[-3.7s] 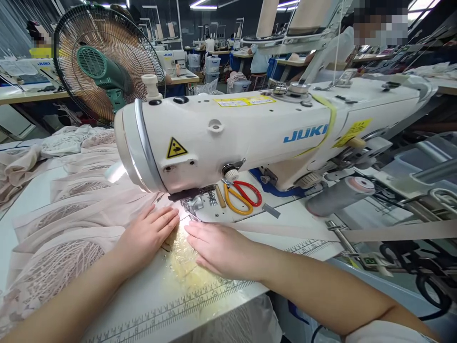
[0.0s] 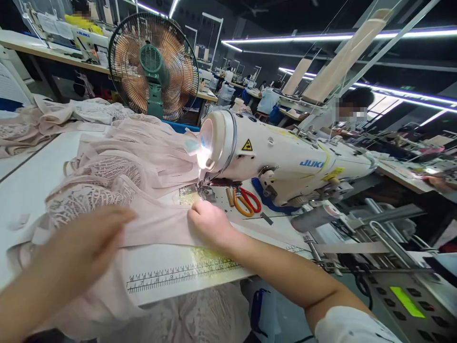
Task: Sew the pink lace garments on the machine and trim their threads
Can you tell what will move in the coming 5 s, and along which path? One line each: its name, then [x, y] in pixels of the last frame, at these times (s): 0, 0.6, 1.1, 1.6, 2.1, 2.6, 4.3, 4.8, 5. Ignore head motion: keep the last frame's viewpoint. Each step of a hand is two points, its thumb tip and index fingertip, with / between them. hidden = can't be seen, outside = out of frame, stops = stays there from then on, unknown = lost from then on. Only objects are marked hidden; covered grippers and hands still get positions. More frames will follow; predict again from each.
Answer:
pink lace bra: [100, 210] [108, 209] [108, 205] [113, 199] [121, 200] [118, 195] hidden hidden [118, 173]
pink lace bra: hidden hidden hidden hidden hidden hidden hidden [151, 297] [105, 247]
right hand: [193, 216]/[192, 222] [211, 244]/[202, 235] [216, 257]/[207, 243] [207, 248]/[201, 230] [199, 246]/[196, 227] [205, 246]/[197, 231] unknown

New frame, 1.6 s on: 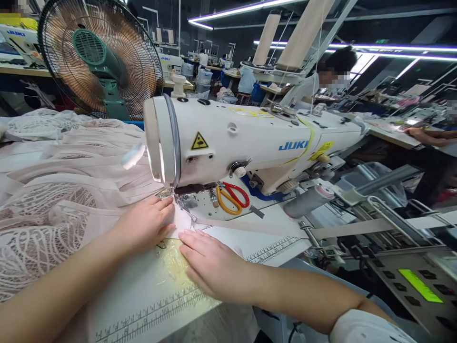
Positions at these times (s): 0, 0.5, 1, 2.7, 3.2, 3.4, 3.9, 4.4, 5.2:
pink lace bra: [43, 248] [53, 247] [47, 241] hidden hidden [26, 219] [34, 211] [40, 236] [40, 236]
pink lace bra: hidden hidden hidden hidden outside [22, 331] [38, 261] [17, 295] [33, 279]
left hand: [172, 223]/[173, 209] [156, 241]/[178, 226] [152, 231]/[177, 223] unknown
right hand: [187, 272]/[180, 249] [178, 272]/[173, 247] [183, 270]/[174, 252] unknown

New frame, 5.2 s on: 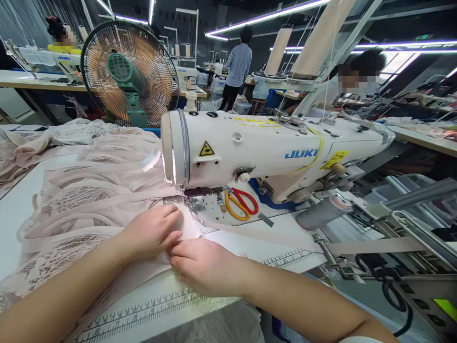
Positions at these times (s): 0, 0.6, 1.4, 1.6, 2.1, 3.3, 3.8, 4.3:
pink lace bra: [68, 257] [78, 246] [91, 235] [89, 235] [89, 238] [120, 238] hidden hidden
left hand: [179, 230]/[180, 221] [184, 228]/[186, 210] [183, 224]/[184, 210] [183, 223]/[184, 210] [185, 235]/[189, 228] unknown
right hand: [177, 274]/[176, 267] [196, 253]/[194, 249] [197, 248]/[194, 242] [197, 250]/[193, 242] [196, 249]/[192, 239] [193, 250]/[195, 244] outside unknown

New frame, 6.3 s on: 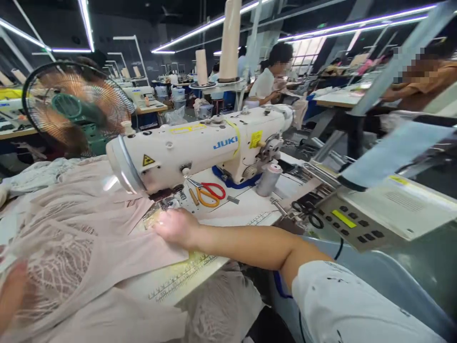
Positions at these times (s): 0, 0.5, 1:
pink lace bra: [71, 262] [48, 281] [51, 278]
right hand: [162, 228]/[160, 231] [172, 248]/[170, 243] [176, 247]/[173, 244]

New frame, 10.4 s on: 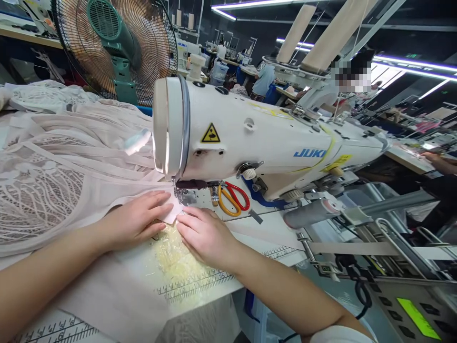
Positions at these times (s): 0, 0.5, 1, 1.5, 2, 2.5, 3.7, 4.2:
pink lace bra: [46, 198] [45, 200] [43, 202] [30, 209] [33, 209] [39, 205] hidden hidden
left hand: [164, 224]/[173, 209] [165, 239]/[166, 232] [162, 233]/[169, 223] [160, 225]/[168, 216] [159, 229]/[168, 219] [159, 222]/[167, 213] unknown
right hand: [182, 234]/[178, 230] [186, 233]/[184, 232] [191, 224]/[189, 227] [193, 222]/[190, 225] [194, 222]/[191, 225] [194, 222]/[191, 225] [164, 238]/[172, 240] unknown

